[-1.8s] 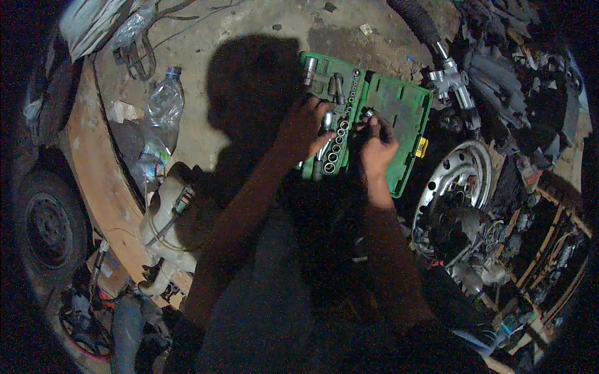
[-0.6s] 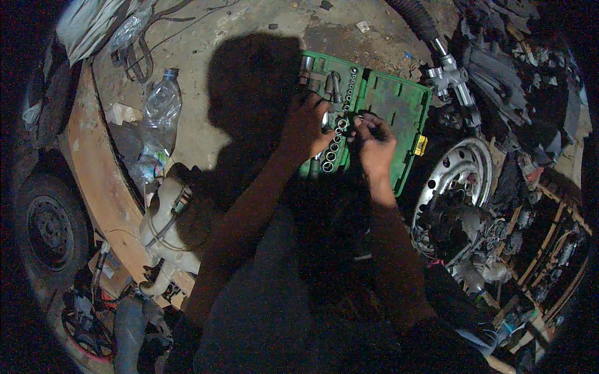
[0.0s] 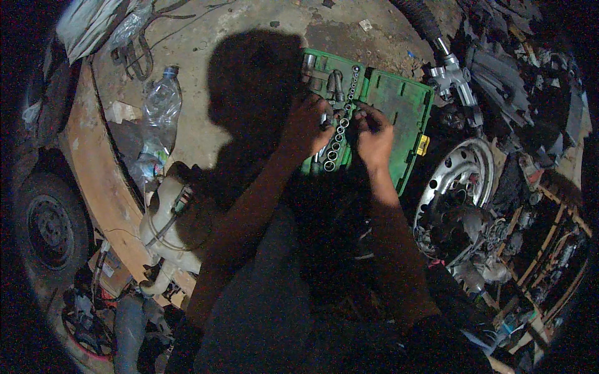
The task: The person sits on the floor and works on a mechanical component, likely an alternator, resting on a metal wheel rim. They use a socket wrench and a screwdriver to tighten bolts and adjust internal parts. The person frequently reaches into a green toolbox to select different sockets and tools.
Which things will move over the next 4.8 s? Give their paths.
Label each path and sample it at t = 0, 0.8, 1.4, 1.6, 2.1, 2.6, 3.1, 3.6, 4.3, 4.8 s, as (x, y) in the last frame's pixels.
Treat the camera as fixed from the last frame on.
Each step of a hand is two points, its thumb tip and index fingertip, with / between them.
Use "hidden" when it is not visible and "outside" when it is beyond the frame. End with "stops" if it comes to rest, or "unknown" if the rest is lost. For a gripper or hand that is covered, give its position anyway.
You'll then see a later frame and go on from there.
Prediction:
small chrome socket: (359, 108) (348, 114) hidden hidden hidden hidden hidden hidden hidden hidden
small chrome socket: (350, 100) (350, 100) (349, 106) (348, 103) (373, 110) (424, 167) (472, 252) (473, 250) stops
left hand: (328, 129)/(325, 110) (329, 129)/(326, 107) (329, 129)/(326, 110) (328, 129)/(325, 111) (329, 127)/(328, 108) (320, 125)/(325, 105) (362, 124)/(393, 120) (415, 252)/(434, 244) (391, 249)/(413, 237) (391, 254)/(409, 241)
right hand: (365, 115)/(363, 108) (351, 118)/(366, 108) (349, 113)/(357, 105) (350, 117)/(354, 107) (382, 112)/(372, 104) (435, 171)/(427, 153) (469, 254)/(471, 250) (466, 252)/(470, 248) stops

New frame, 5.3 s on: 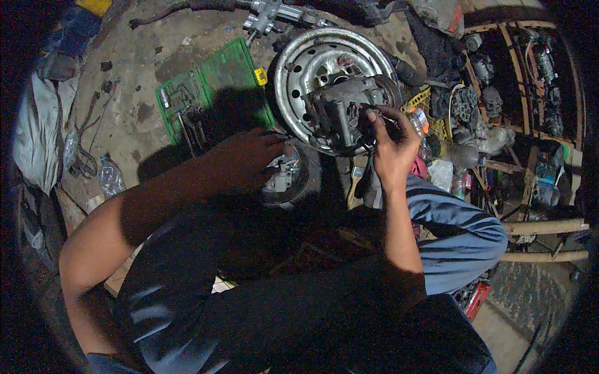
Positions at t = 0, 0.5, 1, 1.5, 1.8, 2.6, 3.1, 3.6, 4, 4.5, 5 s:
small chrome socket: (371, 112) (359, 111) (357, 110) (367, 110) (447, 118) hidden hidden (488, 141) (514, 171) (514, 181) (511, 176)
left hand: (273, 171)/(286, 148) (270, 173)/(282, 153) (269, 174)/(279, 156) (270, 174)/(278, 156) (269, 174)/(279, 155) (324, 174)/(338, 155) (361, 174)/(361, 161) (510, 192)/(518, 154) (514, 211)/(530, 174) (512, 220)/(526, 181) (513, 181)/(501, 154)
right hand: (375, 117)/(378, 111) (370, 120)/(374, 112) (365, 120)/(370, 115) (368, 113)/(374, 127) (445, 120)/(435, 125) (351, 137)/(354, 131) (366, 125)/(371, 128) (494, 145)/(484, 135) (503, 154)/(495, 157) (506, 165)/(497, 166) (523, 189)/(504, 171)

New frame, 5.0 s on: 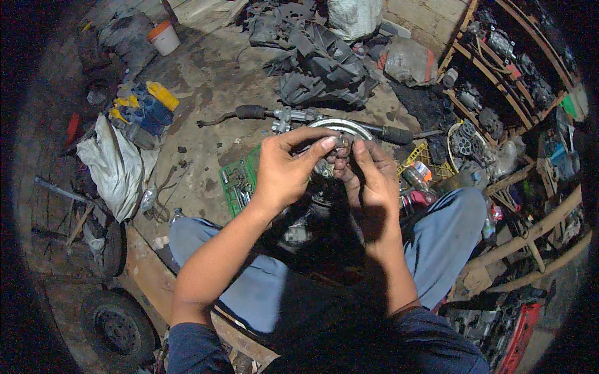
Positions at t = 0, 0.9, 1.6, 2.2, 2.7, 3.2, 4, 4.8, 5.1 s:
small chrome socket: (343, 142) (341, 143) (340, 163) (332, 166) (330, 165) (316, 155) (260, 178) (251, 176) hidden
left hand: (331, 142)/(331, 136) (331, 143)/(335, 136) (311, 153)/(307, 150) (312, 167)/(317, 161) (308, 167)/(312, 162) (276, 148)/(278, 141) (237, 199)/(236, 195) (241, 208)/(238, 202) (255, 208)/(243, 204)
right hand: (356, 143)/(344, 144) (351, 149)/(342, 143) (345, 166)/(347, 159) (338, 168)/(338, 162) (337, 168)/(339, 164) (318, 158)/(323, 152) (263, 178)/(265, 177) (253, 178)/(252, 173) (254, 178)/(252, 173)

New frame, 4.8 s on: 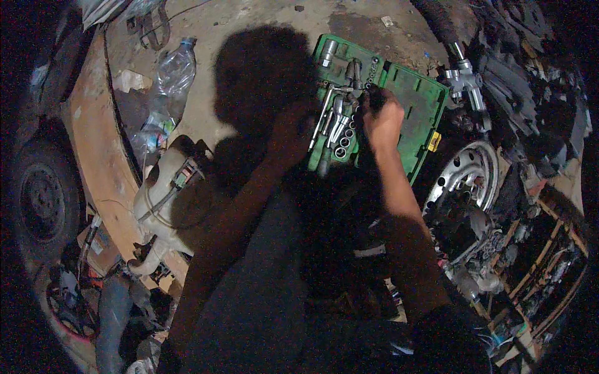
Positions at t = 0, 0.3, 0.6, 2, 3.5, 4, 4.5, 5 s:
ratchet wrench with dark grip: (330, 139) (330, 139) (330, 139) (330, 139) (334, 148) (351, 148) (384, 170) (373, 166)
long chrome extension bar: (319, 122) (324, 113) (324, 110) (315, 115) (305, 129) (312, 121) (302, 124) (302, 125)
left hand: (312, 121)/(314, 107) (330, 137)/(317, 114) (334, 144)/(317, 130) (305, 131)/(302, 118) (320, 151)/(317, 135) (306, 134)/(307, 118) (324, 143)/(321, 122) (328, 144)/(321, 118)
right hand: (369, 99)/(372, 89) (368, 97)/(370, 87) (369, 107)/(370, 97) (339, 125)/(349, 110) (336, 153)/(336, 152) (353, 155)/(351, 155) (386, 177)/(376, 180) (368, 169)/(366, 174)

